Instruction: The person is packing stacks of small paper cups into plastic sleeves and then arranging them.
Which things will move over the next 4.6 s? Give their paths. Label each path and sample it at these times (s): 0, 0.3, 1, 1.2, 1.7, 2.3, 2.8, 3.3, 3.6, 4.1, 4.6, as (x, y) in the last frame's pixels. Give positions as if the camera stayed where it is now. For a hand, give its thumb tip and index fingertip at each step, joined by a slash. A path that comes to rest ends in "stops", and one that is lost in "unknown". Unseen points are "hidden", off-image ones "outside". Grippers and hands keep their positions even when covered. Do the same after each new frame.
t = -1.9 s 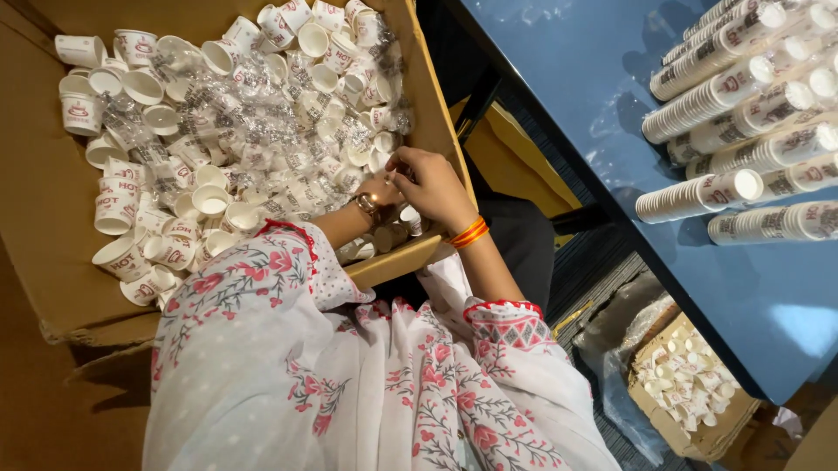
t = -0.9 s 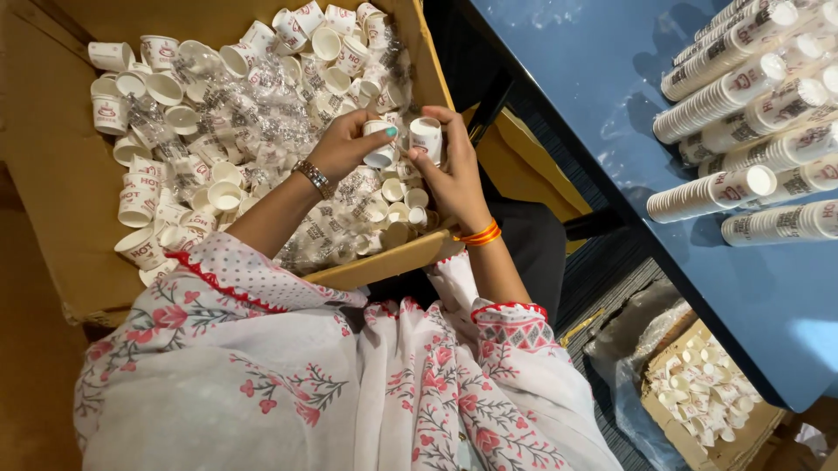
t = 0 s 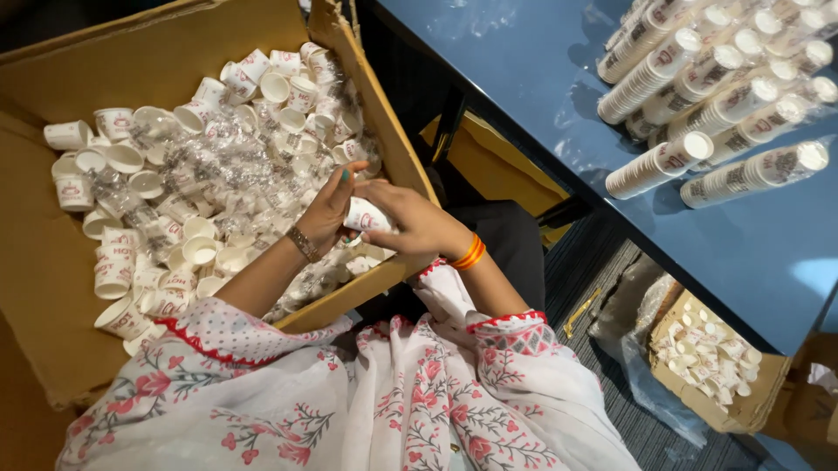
small white printed paper cup: (369, 217) (622, 140) (721, 141) (724, 144) (701, 153) (681, 152) stops
small white printed paper cup: (356, 213) (601, 156) hidden hidden hidden hidden hidden hidden hidden hidden hidden
clear plastic sleeve: hidden hidden hidden hidden hidden hidden hidden (370, 189) (436, 203) (557, 269) (536, 274)
left hand: (342, 170)/(368, 165) (319, 171)/(343, 175) (331, 198)/(335, 189) (331, 200)/(331, 189) (335, 205)/(335, 193) (348, 231)/(344, 213) (342, 262)/(347, 239) (335, 213)/(336, 188) (381, 218)/(380, 209) (560, 282)/(573, 253) (524, 263)/(523, 260)
right hand: (367, 240)/(351, 192) (590, 163)/(628, 112) (677, 144)/(731, 125) (675, 146)/(742, 131) (656, 156)/(699, 142) (384, 237)/(360, 214) (358, 234)/(339, 222) (388, 195)/(374, 173) (485, 199)/(496, 177) (571, 263)/(575, 260) (566, 270)/(564, 270)

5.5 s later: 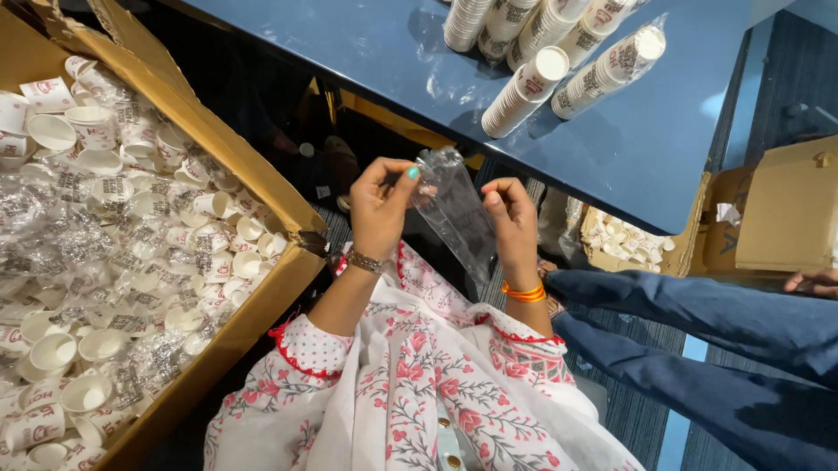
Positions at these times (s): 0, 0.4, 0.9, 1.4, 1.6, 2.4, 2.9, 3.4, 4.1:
small white printed paper cup: (543, 71) (543, 71) (543, 71) (543, 71) (543, 71) (543, 71) (543, 71) (543, 71) (595, 37)
stack of white paper cups: (522, 94) (522, 94) (522, 94) (522, 94) (522, 94) (522, 94) (522, 94) (522, 94) (545, 73)
clear plastic sleeve: (454, 212) (451, 184) (433, 202) (453, 243) (449, 237) (576, 196) (608, 113) (559, 51) (529, 77)
left hand: (418, 175)/(420, 173) (369, 130)/(373, 131) (486, 222)/(499, 231) (490, 222)/(503, 231) (494, 210)/(503, 208) (498, 121)/(497, 130) (537, 50)/(538, 50) (516, 51)/(511, 52) (502, 75)/(502, 74)
right hand: (491, 193)/(484, 194) (496, 213)/(500, 228) (494, 224)/(495, 226) (505, 234)/(501, 230) (506, 213)/(509, 192) (534, 155)/(532, 146) (581, 94)/(594, 75) (548, 85)/(547, 78) (535, 94)/(538, 85)

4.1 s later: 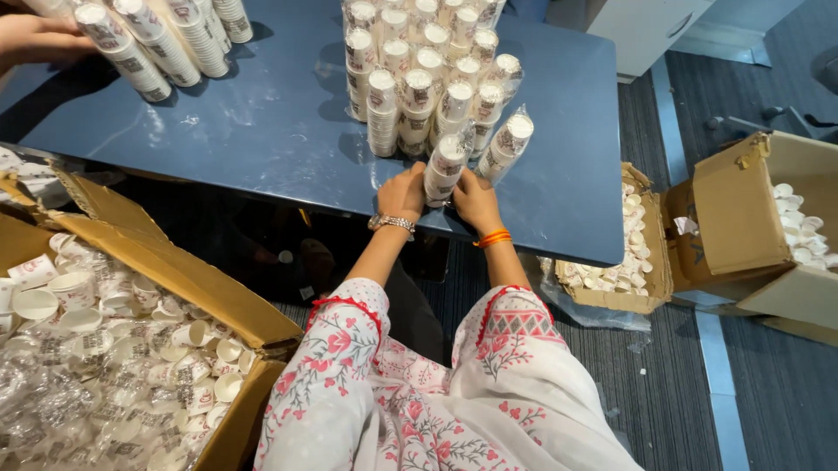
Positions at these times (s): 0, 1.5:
small white printed paper cup: (449, 156) (438, 267)
stack of white paper cups: (443, 173) (440, 230)
clear plastic sleeve: (445, 167) (441, 230)
left hand: (422, 172)/(421, 170) (444, 175)/(437, 177)

